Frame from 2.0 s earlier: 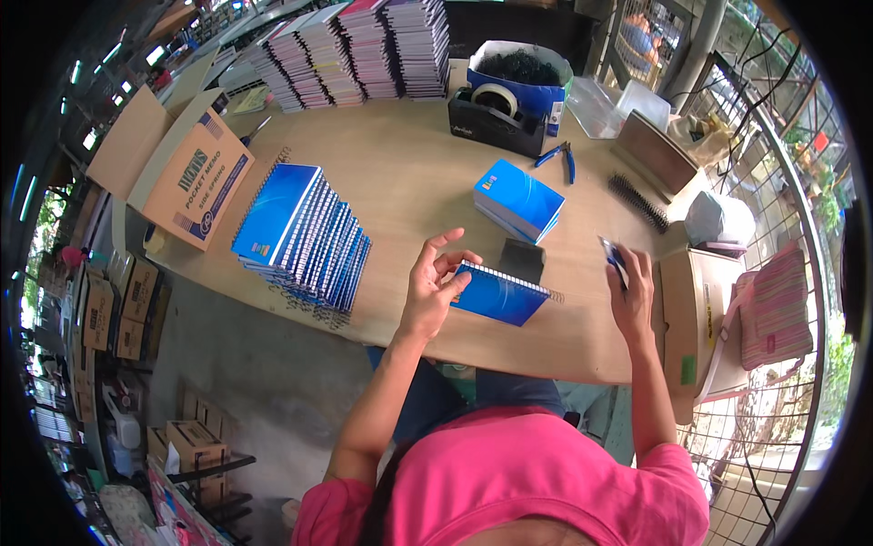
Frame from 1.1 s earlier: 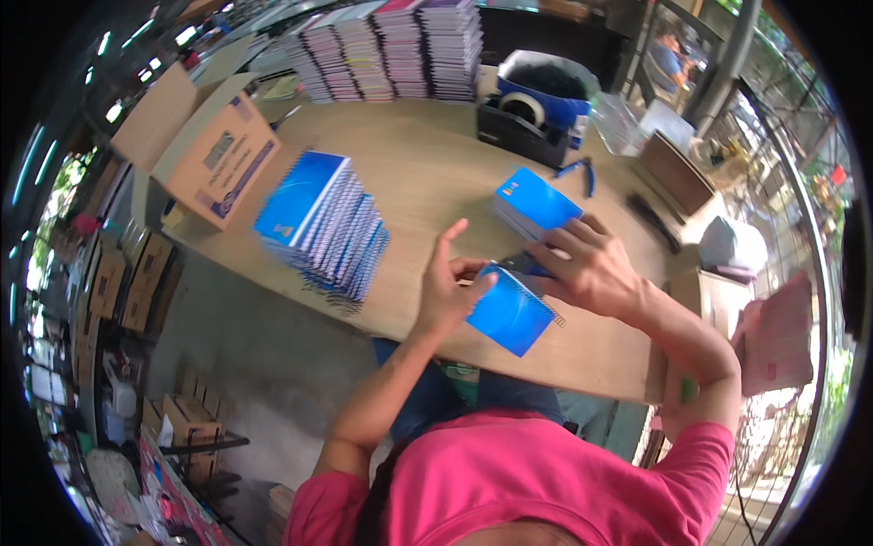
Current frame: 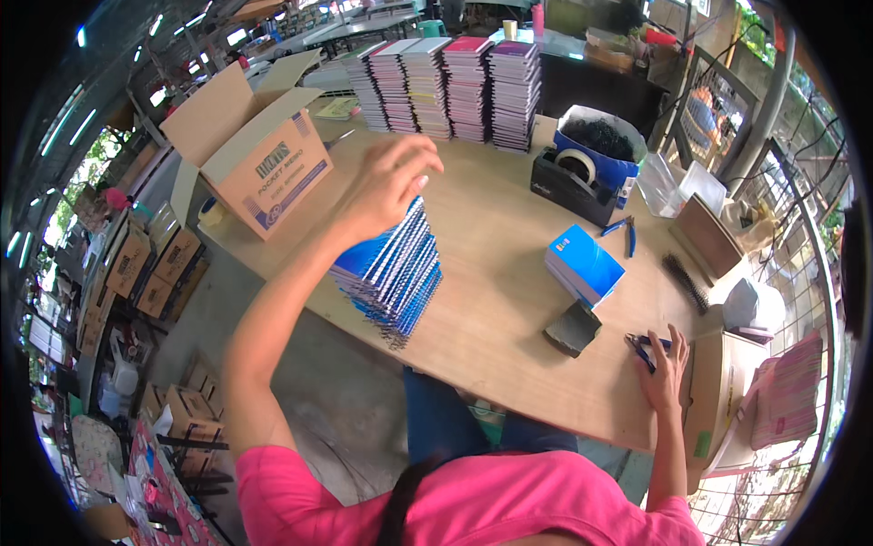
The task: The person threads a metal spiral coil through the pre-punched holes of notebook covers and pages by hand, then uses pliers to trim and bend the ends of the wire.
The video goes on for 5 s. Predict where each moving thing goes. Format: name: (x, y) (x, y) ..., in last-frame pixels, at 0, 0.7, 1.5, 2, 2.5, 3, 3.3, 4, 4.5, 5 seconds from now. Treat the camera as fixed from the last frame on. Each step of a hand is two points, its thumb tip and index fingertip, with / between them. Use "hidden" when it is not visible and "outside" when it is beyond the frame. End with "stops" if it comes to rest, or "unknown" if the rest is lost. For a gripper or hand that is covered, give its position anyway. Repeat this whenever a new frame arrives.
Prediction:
blue pocket notebook: (587, 261) (575, 254) (534, 324) (532, 327) (532, 326) (533, 336) (517, 345) (554, 345) stops
blue-handled cutting pliers: (645, 349) (672, 340) stops
dark gray rubber pad: (573, 329) (573, 329) (573, 329) (573, 329) (573, 329) (573, 329) (587, 353) (601, 337) (595, 337) (571, 328)
metal spiral coil: hidden (680, 276) (618, 318) (605, 330) (600, 335) (599, 346) (567, 392) (602, 384) (596, 366) (567, 349)
left hand: (417, 178)/(433, 167) (571, 236)/(561, 222) (520, 317)/(520, 308) (522, 320)/(519, 311) (519, 318)/(518, 311) (533, 330)/(518, 316) (518, 344)/(499, 323) (560, 348)/(541, 323) (565, 348)/(545, 320) (537, 326)/(535, 305)
right hand: (643, 359)/(657, 334) (677, 293)/(685, 282) (602, 325)/(596, 308) (582, 326)/(580, 319) (575, 335)/(576, 321) (573, 334)/(569, 326) (595, 376)/(577, 348) (604, 348)/(589, 339) (609, 337)/(590, 342) (579, 326)/(576, 321)

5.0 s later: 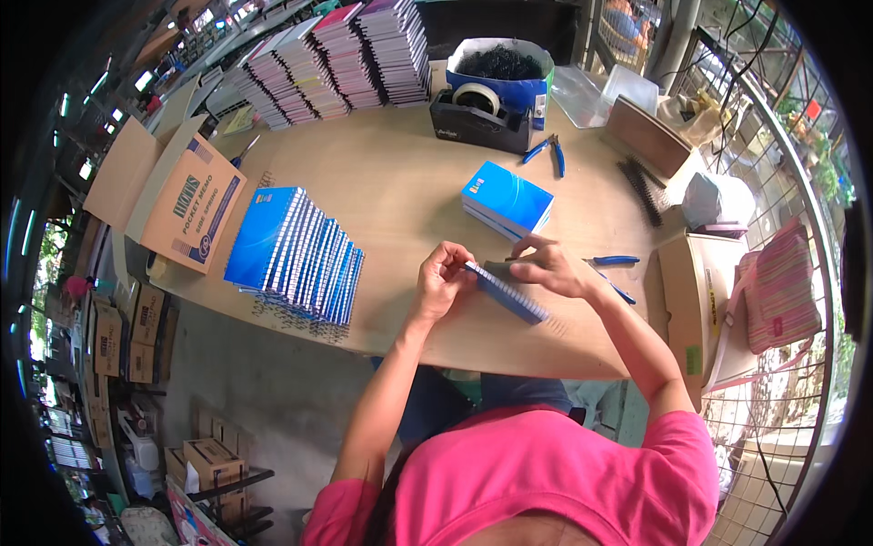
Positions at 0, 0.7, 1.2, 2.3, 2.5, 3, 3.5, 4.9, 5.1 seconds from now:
blue pocket notebook: (507, 295) (496, 299) (496, 303) (258, 234) stops
blue pocket notebook: (509, 195) (509, 195) (509, 195) (509, 195) (509, 195) (509, 197) (452, 225) (468, 272) (467, 271)
blue-handled cutting pliers: (608, 270) (597, 259) (495, 270) (616, 269) stops
dark gray rubber pad: (509, 272) (512, 279) (512, 279) (512, 279) (519, 279) (554, 301) stops
metal spiral coil: (516, 293) (511, 285) (511, 288) (275, 236) stops
metal spiral coil: hidden hidden hidden hidden hidden hidden (627, 184) (540, 262) (539, 262)
left hand: (475, 279)/(466, 257) (469, 274)/(447, 225) (473, 275)/(437, 221) (215, 257)/(196, 239) (453, 209)/(439, 182) (496, 181)/(481, 167) (419, 225)/(414, 200) (450, 266)/(446, 258) (450, 267)/(445, 260)
right hand: (516, 269)/(516, 263) (595, 272)/(602, 244) (525, 259)/(500, 244) (586, 296)/(591, 260) (530, 313)/(517, 290) (636, 189)/(646, 186) (629, 192)/(635, 187) (520, 266)/(511, 254) (518, 267)/(511, 253)

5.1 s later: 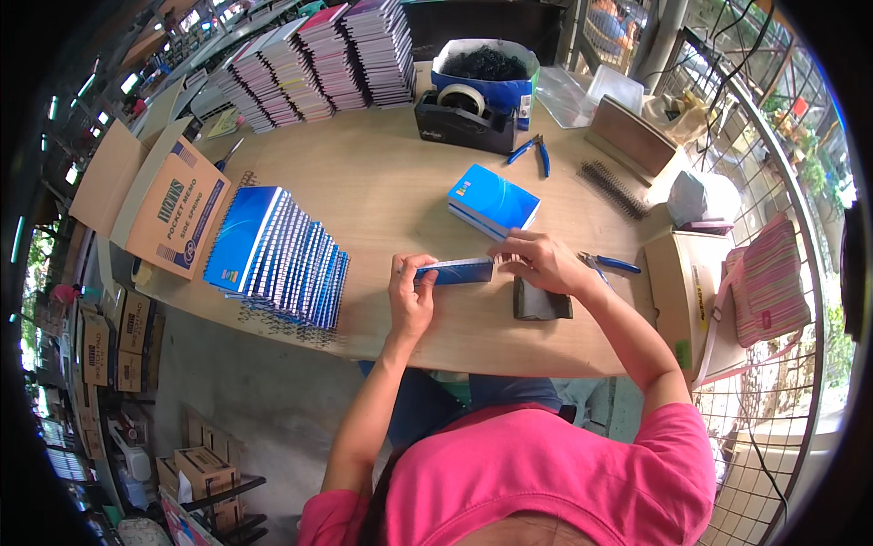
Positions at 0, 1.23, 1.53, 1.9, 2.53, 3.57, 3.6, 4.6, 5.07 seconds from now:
blue pocket notebook: (454, 270) (455, 276) (467, 289) (473, 292) (490, 293) (504, 300) (507, 299) (478, 302) (484, 312)
blue-handled cutting pliers: (604, 268) (604, 268) (604, 268) (604, 268) (604, 268) (604, 268) (604, 268) (588, 262) (485, 271)
dark gray rubber pad: (542, 299) (526, 298) (518, 279) (519, 278) (522, 270) (487, 275) (490, 275) (482, 285) (482, 285)
metal spiral coil: (527, 261) (533, 269) (533, 306) (533, 307) (540, 309) (519, 303) (522, 301) (490, 281) (501, 296)
left hand: (437, 267)/(432, 260) (463, 279)/(432, 261) (474, 291)/(443, 269) (480, 294)/(448, 275) (492, 295)/(466, 272) (468, 283)/(455, 262) (467, 283)/(455, 260) (449, 280)/(421, 234) (457, 279)/(413, 228)
right hand: (505, 265)/(498, 252) (543, 335)/(511, 268) (517, 290)/(511, 278) (530, 269)/(510, 272) (514, 270)/(506, 265) (494, 264)/(497, 270) (493, 263)/(498, 269) (586, 270)/(594, 240) (515, 266)/(491, 241)

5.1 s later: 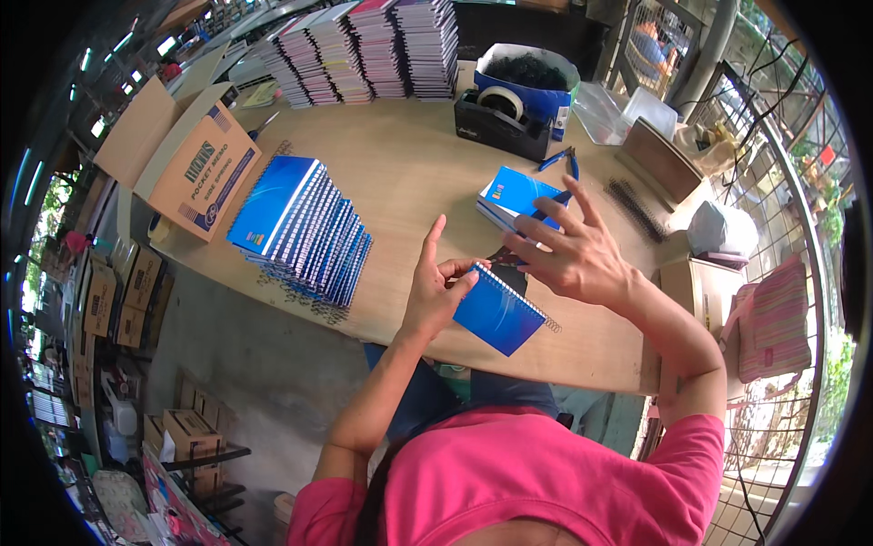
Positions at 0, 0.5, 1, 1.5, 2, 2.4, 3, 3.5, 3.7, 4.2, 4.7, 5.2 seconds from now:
blue pocket notebook: (499, 310) (501, 312) (257, 205) (271, 202) stops
blue pocket notebook: (524, 194) (524, 194) (524, 194) (524, 194) (524, 198) (521, 181) (480, 270) (486, 284) (486, 284) (486, 285) (487, 287) (482, 297)
blue-handled cutting pliers: (516, 259) (495, 276) (598, 261) (616, 276) stops
dark gray rubber pad: (510, 277) (510, 277) (510, 277) (510, 277) (510, 277) (510, 277) (510, 277) (510, 277) (510, 277) (510, 277) (544, 282) (572, 286)
metal spiral coil: (517, 296) (520, 294) (268, 203) (289, 208) stops
metal spiral coil: hidden hidden hidden hidden (625, 207) (607, 225) (562, 267) (564, 273) (565, 280) (565, 287) (562, 291) (553, 313)
left hand: (477, 274)/(440, 219) (475, 274)/(453, 226) (294, 140)/(304, 138) (475, 187)/(472, 169) (504, 183)/(490, 170) (497, 165)/(490, 145) (464, 267)/(457, 252) (475, 275)/(465, 266) (474, 277)/(463, 267) (475, 280)/(463, 270) (476, 281)/(465, 272) (483, 301)/(461, 280)
right hand: (536, 268)/(516, 240) (522, 283)/(518, 265) (603, 266)/(605, 246) (632, 229)/(639, 217) (640, 196)/(643, 195) (536, 306)/(527, 286) (562, 271)/(551, 251) (544, 273)/(538, 263) (541, 281)/(535, 270) (537, 289)/(535, 276) (528, 291)/(535, 282) (568, 297)/(558, 266)

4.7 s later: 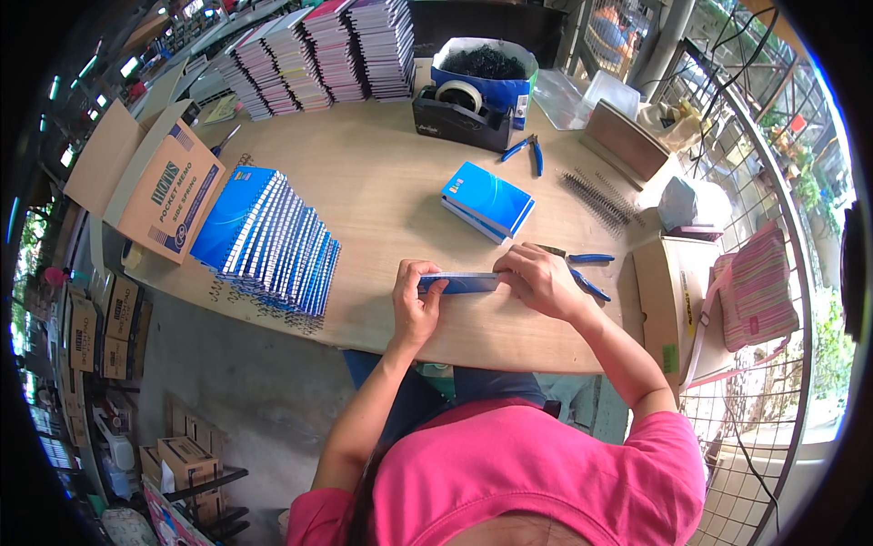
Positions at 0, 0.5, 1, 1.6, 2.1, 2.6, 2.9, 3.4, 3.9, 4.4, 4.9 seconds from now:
blue pocket notebook: (458, 283) (454, 293) (443, 292) (466, 287) (473, 287) (483, 288) (486, 289) (492, 300) (471, 296) (478, 306) (477, 309)
blue-handled cutting pliers: (578, 268) (578, 268) (578, 268) (578, 268) (578, 268) (578, 268) (578, 268) (578, 268) (578, 268) (495, 257) (471, 258)
dark gray rubber pad: (509, 277) (543, 274) (539, 255) (527, 268) (527, 276) (503, 265) (515, 254) (492, 261) (561, 222) stops
metal spiral coil: (535, 280) (528, 302) (516, 330) (542, 297) (533, 300) (523, 301) (521, 296) (509, 296) (486, 281) (496, 294) (498, 297)
left hand: (447, 277)/(435, 270) (456, 297)/(431, 278) (457, 295)/(417, 270) (480, 298)/(437, 270) (491, 294)/(452, 265) (496, 295)/(456, 265) (464, 276)/(449, 252) (461, 276)/(447, 249) (445, 268)/(427, 230) (458, 273)/(438, 228) (458, 274)/(435, 229)
right hand: (500, 282)/(506, 273) (541, 285)/(528, 255) (531, 288)/(530, 251) (543, 271)/(509, 269) (520, 284)/(508, 274) (510, 270)/(499, 261) (502, 267)/(495, 252) (492, 258)/(485, 252) (559, 273)/(592, 222) (517, 263)/(503, 233) (505, 256)/(487, 239)

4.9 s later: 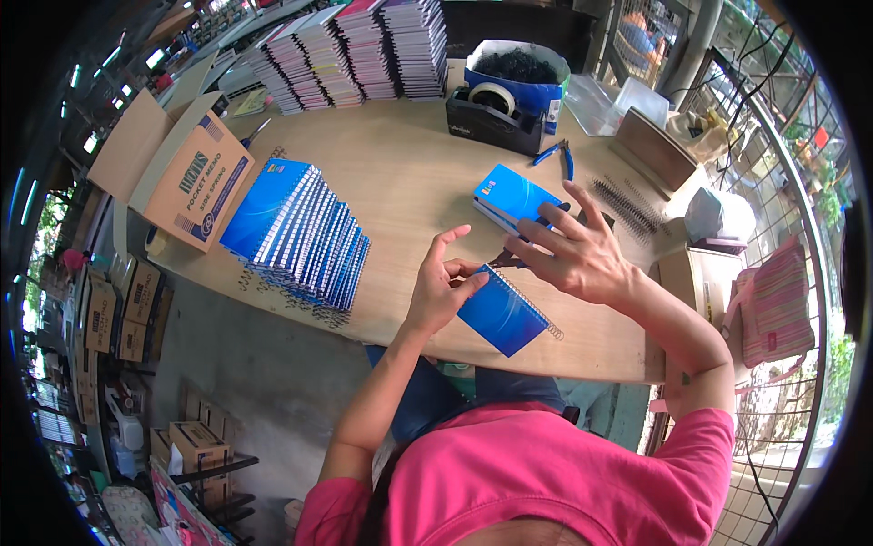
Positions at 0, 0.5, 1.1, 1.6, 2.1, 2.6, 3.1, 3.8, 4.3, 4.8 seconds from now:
blue pocket notebook: (503, 311) (293, 260) (255, 207) (264, 206) stops
blue pocket notebook: (518, 197) (518, 197) (518, 197) (518, 197) (507, 193) (484, 278) (487, 283) stops
blue-handled cutting pliers: (514, 259) (576, 239) (581, 290) (603, 276) stops
metal spiral coil: (525, 300) (413, 263) (282, 219) (283, 212) stops
metal spiral coil: hidden hidden hidden hidden hidden (633, 204) (570, 281) (563, 285) stops
left hand: (487, 275)/(466, 229) (296, 159)/(302, 155) (213, 214)/(208, 203) (326, 231)/(308, 203) (492, 178)/(475, 168) (460, 269)/(462, 246) (479, 278)/(471, 268) (481, 278)/(472, 270) (499, 285)/(469, 273) (503, 289)/(470, 275)
right hand: (535, 260)/(518, 242) (582, 252)/(581, 225) (587, 299)/(595, 277) (612, 259)/(616, 240) (615, 202)/(617, 197) (643, 195)/(639, 178) (547, 278)/(541, 267) (539, 283)/(535, 273) (536, 288)/(535, 278) (531, 292)/(534, 275)

